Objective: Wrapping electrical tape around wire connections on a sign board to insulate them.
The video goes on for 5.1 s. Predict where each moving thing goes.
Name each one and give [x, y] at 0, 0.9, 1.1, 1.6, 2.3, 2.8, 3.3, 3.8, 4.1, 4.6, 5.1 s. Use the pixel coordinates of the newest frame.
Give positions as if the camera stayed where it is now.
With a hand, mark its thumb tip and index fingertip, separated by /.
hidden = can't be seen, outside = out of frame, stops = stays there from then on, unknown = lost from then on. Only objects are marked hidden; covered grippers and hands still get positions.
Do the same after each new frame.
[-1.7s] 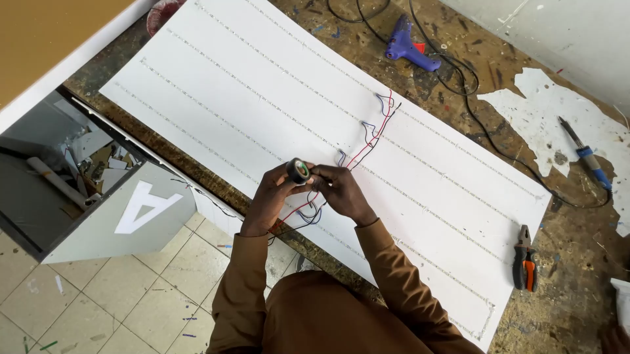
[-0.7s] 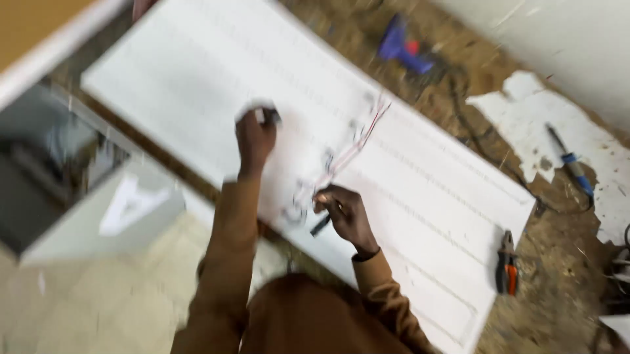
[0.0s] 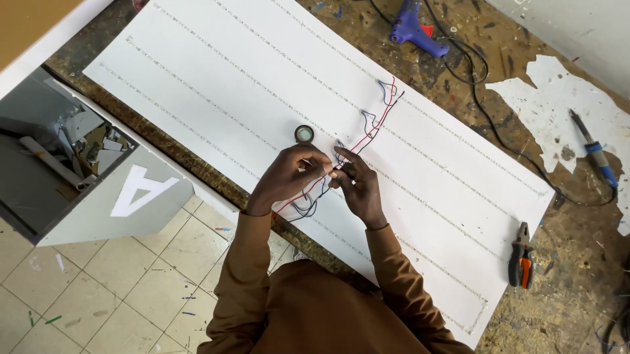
strip of black tape: [334, 172] [316, 172] [325, 173] [320, 179] [321, 171] [320, 177] [306, 186] [305, 189] stops
red and black wires: [354, 150] [354, 150] [339, 164] stops
left hand: [328, 168]/[332, 162] [305, 168]/[309, 168] [318, 190]/[306, 187] [311, 198]/[303, 190] [305, 196]/[304, 191] [296, 189]/[299, 188] [297, 193]/[303, 189] [296, 194]/[302, 196] [298, 195]/[303, 197] [299, 191]/[298, 179] [300, 187]/[308, 184]
right hand: [333, 173]/[337, 148] [317, 174]/[313, 177] [325, 175]/[321, 180] [322, 182]/[314, 184] [323, 175]/[317, 176] [322, 178]/[317, 181] [308, 188]/[304, 190] [309, 192]/[305, 192] [310, 191]/[305, 192] [310, 193]/[306, 193] [311, 192]/[308, 203]

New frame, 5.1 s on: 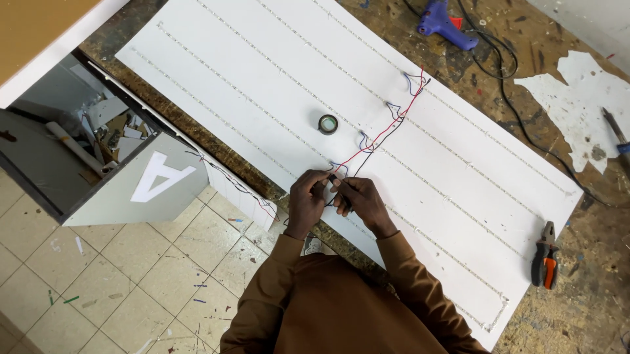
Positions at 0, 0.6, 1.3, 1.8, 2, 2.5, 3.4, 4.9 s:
strip of black tape: [333, 180] [332, 171] [332, 169] [334, 164] [323, 156] [329, 163] [323, 152] [333, 172]
right hand: [335, 181]/[331, 193] [332, 166]/[329, 177] [330, 164]/[327, 167] [332, 156]/[337, 175] [342, 132]/[332, 154] [339, 158]/[333, 147] [334, 154]/[337, 160] [335, 180]/[333, 172]

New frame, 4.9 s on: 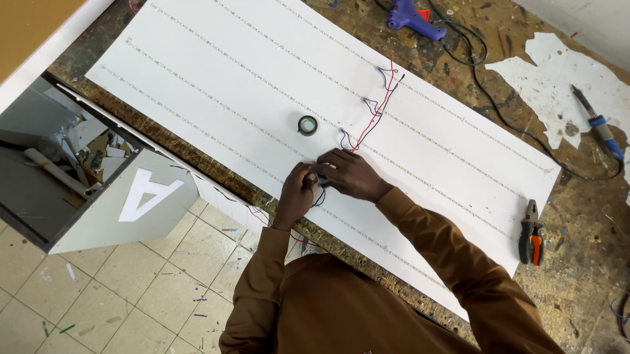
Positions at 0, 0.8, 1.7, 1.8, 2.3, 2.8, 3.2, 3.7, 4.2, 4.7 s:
strip of black tape: [317, 171] [321, 157] [322, 176] [324, 176] [315, 161] [321, 161] [325, 171] [318, 166] [317, 164] [321, 170]
left hand: [309, 169]/[319, 175] [319, 175]/[325, 168] [312, 171]/[323, 170] [309, 172]/[317, 177] [313, 172]/[316, 170] [318, 173]/[323, 169] [318, 176]/[317, 170] [311, 162]/[315, 171] [310, 165]/[308, 156] [310, 172]/[320, 169]
right hand: [319, 179]/[317, 171] [321, 156]/[319, 152] [322, 175]/[318, 174] [321, 166]/[316, 167] [319, 158]/[316, 158] [324, 164]/[310, 148] [331, 167]/[314, 160] [331, 168]/[322, 162] [321, 170]/[326, 170] [324, 164]/[324, 158]

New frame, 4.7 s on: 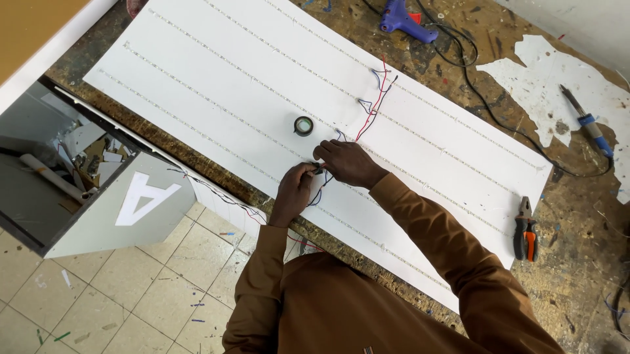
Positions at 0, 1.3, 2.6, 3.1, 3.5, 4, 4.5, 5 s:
right hand: [321, 163]/[321, 158] [330, 169]/[316, 162] [326, 157]/[318, 139] [322, 171]/[321, 171] [322, 160]/[322, 161] [323, 156]/[318, 151] [316, 168]/[317, 166] [314, 163]/[317, 165]

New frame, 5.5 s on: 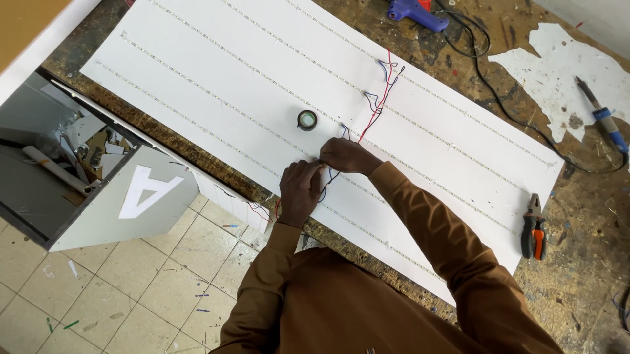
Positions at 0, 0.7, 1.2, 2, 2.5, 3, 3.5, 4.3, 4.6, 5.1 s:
black electrical tape roll: [307, 120] [307, 120] [307, 120] [307, 123] [301, 147] [304, 161] [304, 158] [301, 166] [271, 154] [289, 145]
left hand: [319, 168]/[324, 165] [323, 166]/[326, 166] [321, 171]/[320, 170] [322, 172]/[325, 169] [307, 155]/[307, 151] [311, 169]/[311, 172] [309, 167]/[309, 169] [306, 173]/[299, 173] [270, 145]/[263, 136] [298, 134]/[295, 131]
right hand: [322, 158]/[331, 167] [324, 164]/[325, 162] [325, 165]/[328, 164] [312, 136]/[310, 128] [310, 167]/[304, 154] [314, 157]/[311, 158] [311, 167]/[312, 155] [333, 128]/[333, 133] [336, 134]/[333, 139] [345, 164]/[322, 139]

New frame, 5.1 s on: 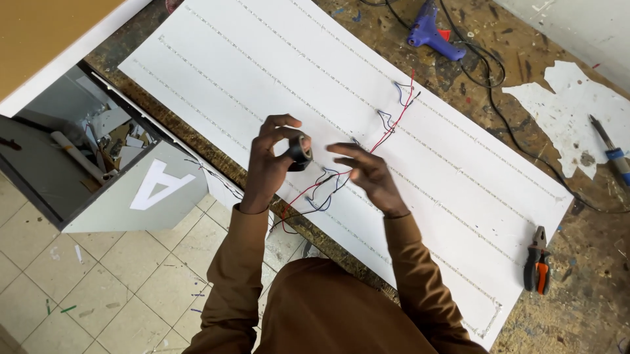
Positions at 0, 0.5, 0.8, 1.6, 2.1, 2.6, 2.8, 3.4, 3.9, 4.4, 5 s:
black electrical tape roll: [299, 152] [299, 158] [301, 163] [303, 131] [313, 129] stops
strip of black tape: hidden hidden hidden [345, 187] [340, 174] [336, 184] [335, 179] [340, 199] [334, 203] stops
red and black wires: [370, 152] [370, 152] [370, 152] [370, 152] [370, 152] [370, 152] [370, 152] [348, 156] [359, 143] [351, 142] [349, 143]
left hand: [309, 142]/[307, 139] [305, 153]/[308, 149] [310, 162]/[311, 172] [301, 128]/[293, 125] [338, 172]/[343, 164] [328, 172]/[331, 175] [329, 175]/[333, 174] [326, 196]/[322, 201] [324, 197]/[324, 192] [320, 199]/[323, 194] [318, 196]/[324, 184]
right hand: [351, 174]/[331, 149] [307, 167]/[305, 169] [311, 173]/[305, 176] [347, 172]/[338, 175] [341, 170]/[342, 149] [342, 177]/[338, 157] [339, 181]/[333, 175] [343, 192]/[340, 195] [331, 190]/[325, 194] stops

